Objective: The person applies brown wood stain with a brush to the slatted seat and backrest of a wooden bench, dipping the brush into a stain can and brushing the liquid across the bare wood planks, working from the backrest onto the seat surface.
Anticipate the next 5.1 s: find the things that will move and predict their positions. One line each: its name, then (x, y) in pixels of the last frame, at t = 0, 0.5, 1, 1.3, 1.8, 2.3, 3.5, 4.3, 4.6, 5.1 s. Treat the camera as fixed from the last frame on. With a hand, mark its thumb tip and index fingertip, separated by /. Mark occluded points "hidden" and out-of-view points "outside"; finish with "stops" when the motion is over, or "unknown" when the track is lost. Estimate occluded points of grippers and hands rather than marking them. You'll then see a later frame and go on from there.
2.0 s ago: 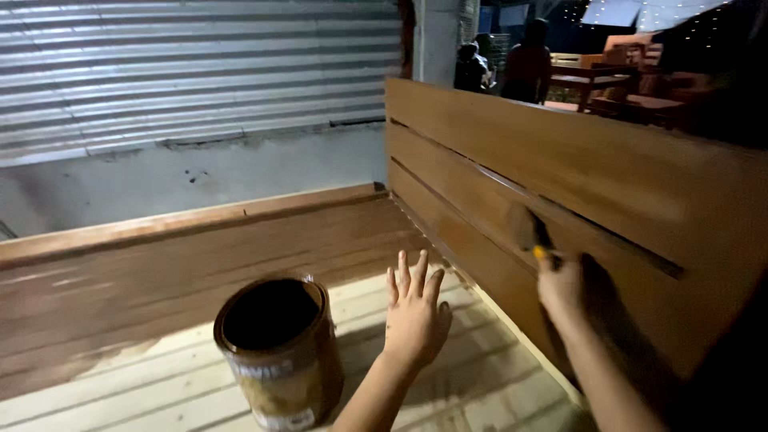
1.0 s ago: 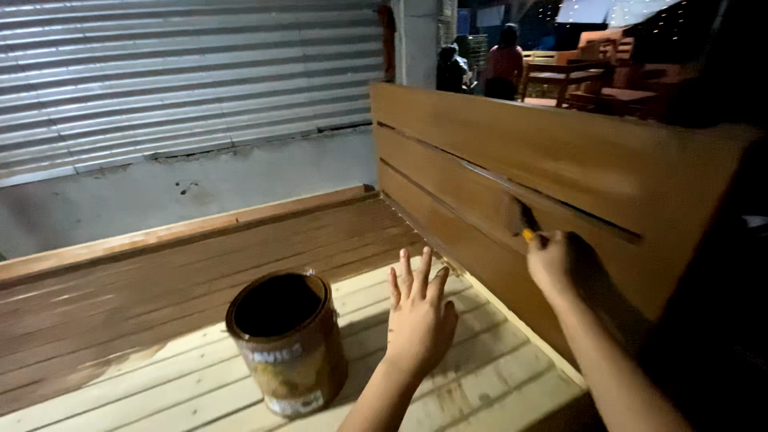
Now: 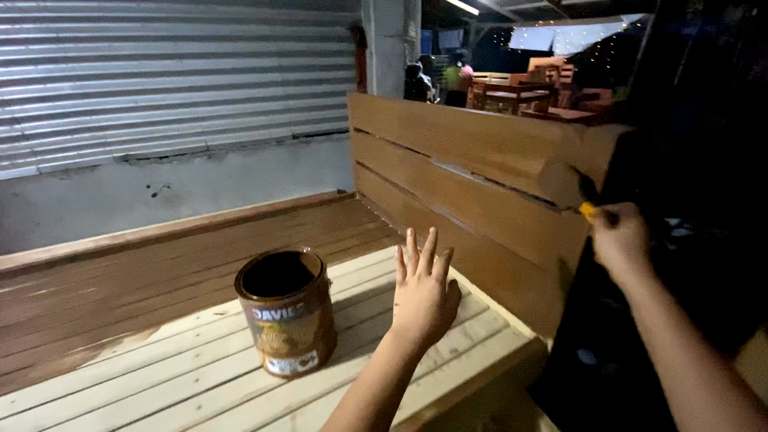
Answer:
yellow-handled paintbrush: (578, 202) (459, 164) (458, 164) (517, 188) (609, 211) (510, 168) (623, 171) (473, 138) (435, 133) (454, 141)
left hand: (453, 285)/(447, 247) (407, 250)/(404, 217) (411, 246)/(406, 214) (445, 262)/(438, 228) (477, 295)/(473, 255) (444, 257)/(438, 224) (468, 257)/(463, 218) (411, 223)/(401, 195) (384, 223)/(376, 196) (396, 225)/(390, 195)
right hand: (596, 211)/(597, 211) (464, 168)/(468, 170) (464, 166)/(466, 172) (529, 189)/(533, 191) (628, 213)/(625, 218) (521, 167)/(529, 168) (645, 172)/(647, 177) (484, 140)/(494, 136) (442, 133)/(451, 132) (461, 143)/(470, 140)

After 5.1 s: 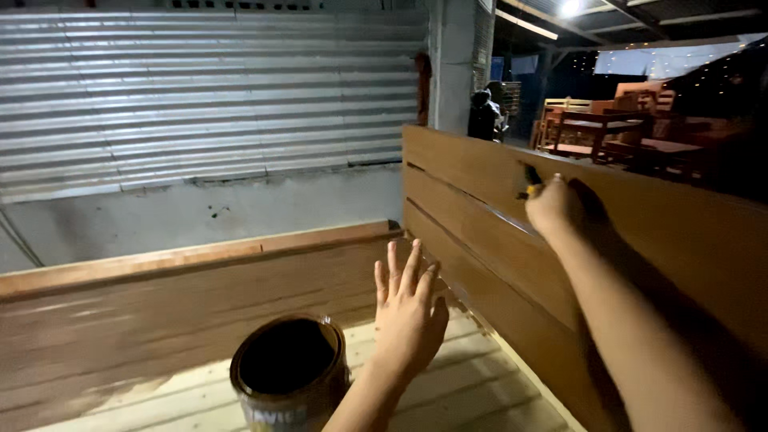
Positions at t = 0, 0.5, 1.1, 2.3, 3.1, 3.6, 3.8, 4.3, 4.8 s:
yellow-handled paintbrush: (528, 187) (711, 268) (717, 296) (563, 272) (688, 360) (534, 286) (505, 270) (514, 282) (652, 390)
left hand: (439, 303)/(434, 261) (504, 384)/(497, 327) (499, 392)/(493, 336) (440, 340)/(434, 301) (473, 398)/(466, 344) (438, 352)/(429, 311) (431, 346)/(423, 308) (430, 347)/(422, 308) (446, 422)/(439, 367)
right hand: (537, 191)/(550, 187) (749, 278)/(759, 282) (756, 311)/outside (579, 282)/(591, 282) (713, 380)/(729, 381) (548, 295)/(559, 300) (512, 278)/(524, 281) (522, 290)/(531, 286) (674, 417)/(690, 414)

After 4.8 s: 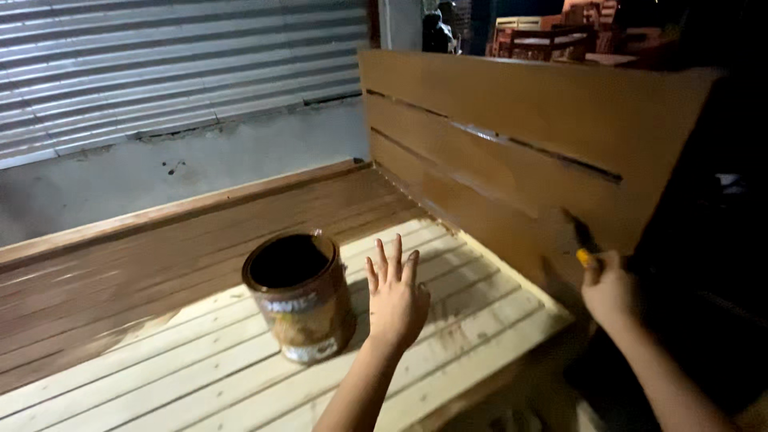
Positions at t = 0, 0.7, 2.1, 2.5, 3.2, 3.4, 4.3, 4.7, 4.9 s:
yellow-handled paintbrush: (577, 250) (487, 298) (275, 330) (178, 362) (112, 312) (64, 368) (109, 318) (146, 314) (91, 312)
open can of brown wood stain: (301, 298) (302, 290) (209, 379) (107, 419) (86, 418) (86, 418) (96, 414) (108, 409) (104, 413)
left hand: (423, 291)/(413, 253) (324, 308)/(291, 283) (182, 398)/(160, 367) outside/(42, 422) outside outside (15, 430)/outside (64, 423)/outside (48, 428)/outside
right hand: (592, 265)/(603, 261) (515, 314)/(504, 314) (272, 350)/(277, 336) (182, 400)/(190, 384) (134, 314)/(150, 314) (52, 363)/(85, 347) (110, 279)/(127, 289) (138, 270)/(155, 274) (82, 287)/(97, 285)

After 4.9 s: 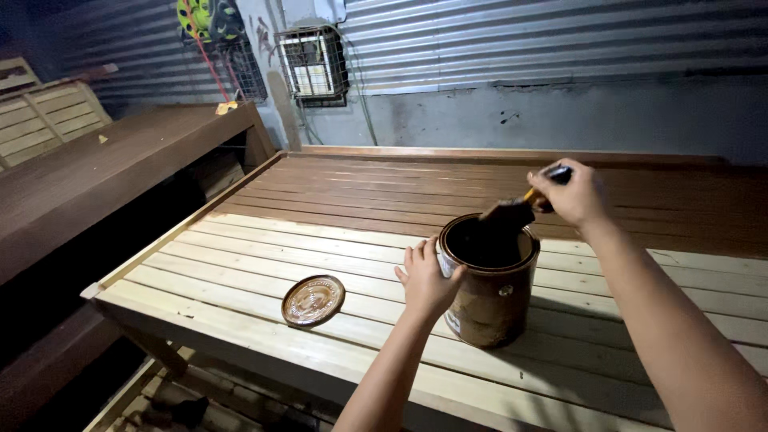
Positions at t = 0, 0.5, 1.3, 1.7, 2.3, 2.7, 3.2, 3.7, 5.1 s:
yellow-handled paintbrush: (523, 203) (532, 242) outside outside outside outside outside outside outside
open can of brown wood stain: (488, 282) (486, 283) (470, 285) (470, 285) (470, 285) (470, 285) (470, 285) hidden hidden
left hand: (466, 271)/(432, 236) (478, 273)/(444, 235) (594, 343)/(583, 290) outside/(740, 374) outside outside outside outside outside
right hand: (530, 180)/(536, 183) (551, 233)/(550, 235) outside outside outside outside outside outside outside

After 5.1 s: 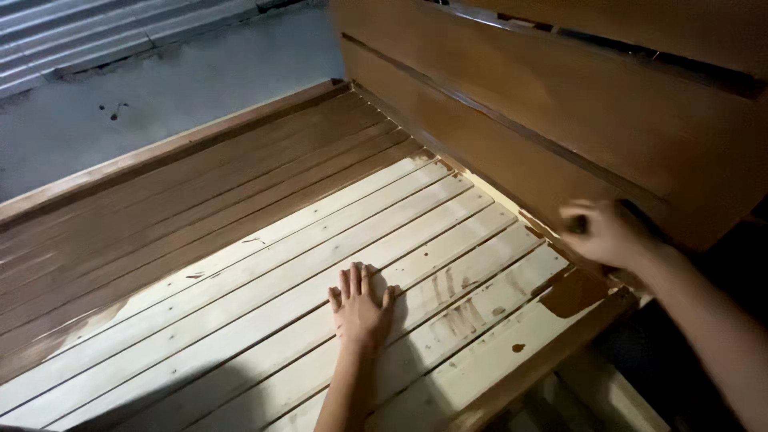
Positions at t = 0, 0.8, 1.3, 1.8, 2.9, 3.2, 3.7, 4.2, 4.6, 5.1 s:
yellow-handled paintbrush: (581, 228) (465, 163) (530, 184) (499, 173) (435, 126) (465, 141) (461, 136) (481, 143) (424, 130) (486, 157)
left hand: (392, 289)/(364, 265) (385, 251)/(357, 231) (384, 247)/(357, 228) (385, 245)/(359, 227) (383, 231)/(357, 213) stops
right hand: (566, 237)/(563, 223) (453, 168)/(458, 163) (514, 191)/(523, 187) (488, 179)/(493, 174) (424, 130)/(429, 123) (452, 144)/(455, 137) (447, 140)/(451, 131) (463, 148)/(471, 145) (409, 130)/(416, 128) (472, 160)/(478, 151)

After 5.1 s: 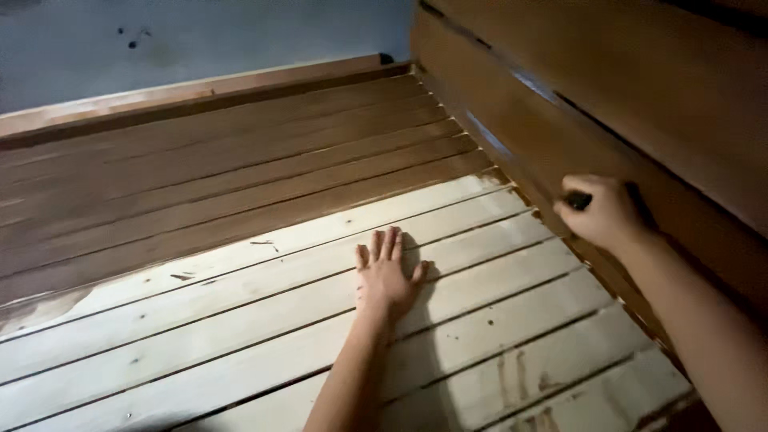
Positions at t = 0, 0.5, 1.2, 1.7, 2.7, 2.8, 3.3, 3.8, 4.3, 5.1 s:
yellow-handled paintbrush: (580, 204) (677, 301) (656, 272) (546, 173) (583, 217) (590, 216) (600, 227) (733, 340) (661, 268) (638, 389)
left hand: (423, 261)/(397, 228) (421, 280)/(397, 245) (421, 328)/(393, 286) (406, 294)/(376, 259) (407, 295)/(379, 262) (408, 295)/(380, 261) (407, 296)/(379, 261) (407, 325)/(380, 288) (403, 332)/(377, 293) (402, 384)/(379, 336)
right hand: (558, 204)/(570, 193) (645, 295)/(652, 276) (627, 270)/(637, 267) (522, 170)/(533, 167) (560, 216)/(562, 201) (573, 223)/(573, 209) (577, 224)/(590, 217) (705, 335)/(709, 304) (638, 269)/(641, 238) (607, 382)/(601, 371)

